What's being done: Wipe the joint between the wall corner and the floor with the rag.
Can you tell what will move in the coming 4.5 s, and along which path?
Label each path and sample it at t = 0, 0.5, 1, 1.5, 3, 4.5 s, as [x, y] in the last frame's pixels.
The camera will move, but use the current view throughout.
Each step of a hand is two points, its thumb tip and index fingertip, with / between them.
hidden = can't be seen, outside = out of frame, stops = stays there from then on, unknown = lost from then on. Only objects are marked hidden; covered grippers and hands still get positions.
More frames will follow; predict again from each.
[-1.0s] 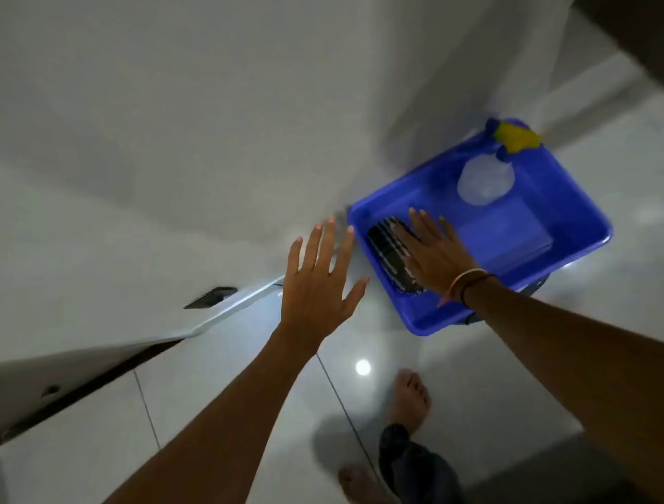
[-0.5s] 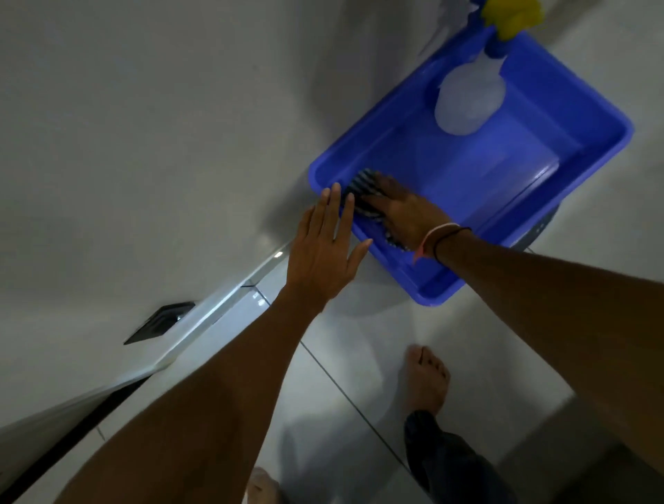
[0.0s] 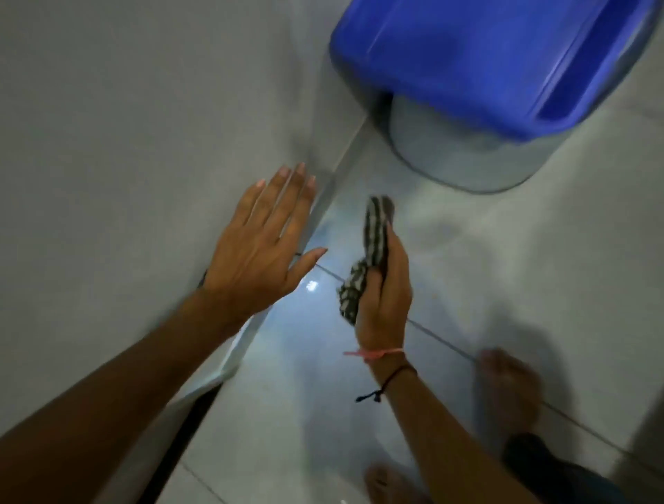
black and white checked rag: [368, 258] [299, 249] [298, 247] [328, 201] [342, 180] [284, 274]
left hand: [320, 233]/[295, 172] [295, 205]/[322, 163] [301, 201]/[325, 161] [300, 199]/[323, 156] [299, 200]/[317, 160] [225, 309]/[221, 263]
right hand: [378, 270]/[382, 228] [298, 264]/[307, 240] [293, 251]/[311, 231] [325, 198]/[343, 181] [338, 174]/[355, 159] [281, 277]/[299, 262]

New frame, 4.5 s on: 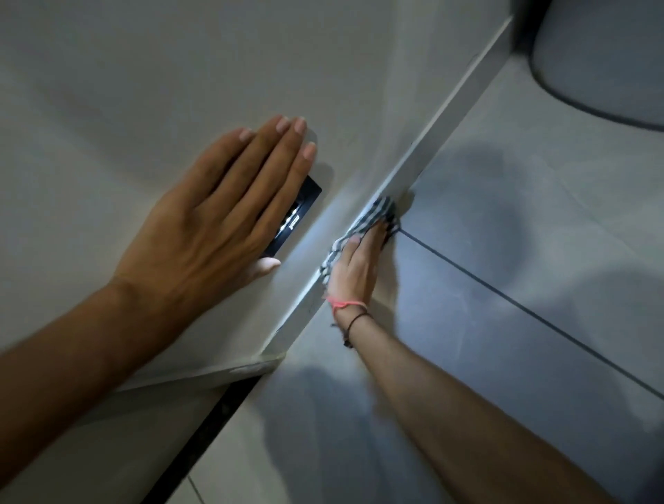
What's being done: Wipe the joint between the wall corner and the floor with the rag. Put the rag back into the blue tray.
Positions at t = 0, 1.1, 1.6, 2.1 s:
black and white checked rag: [361, 233] [357, 234] [362, 229] [547, 49]
left hand: [282, 243]/[294, 128] [286, 208]/[293, 121] [272, 208]/[290, 127] [420, 72]/[341, 48]
right hand: [357, 239]/[381, 225] [346, 237]/[380, 224] [352, 228]/[383, 218] outside/[500, 22]

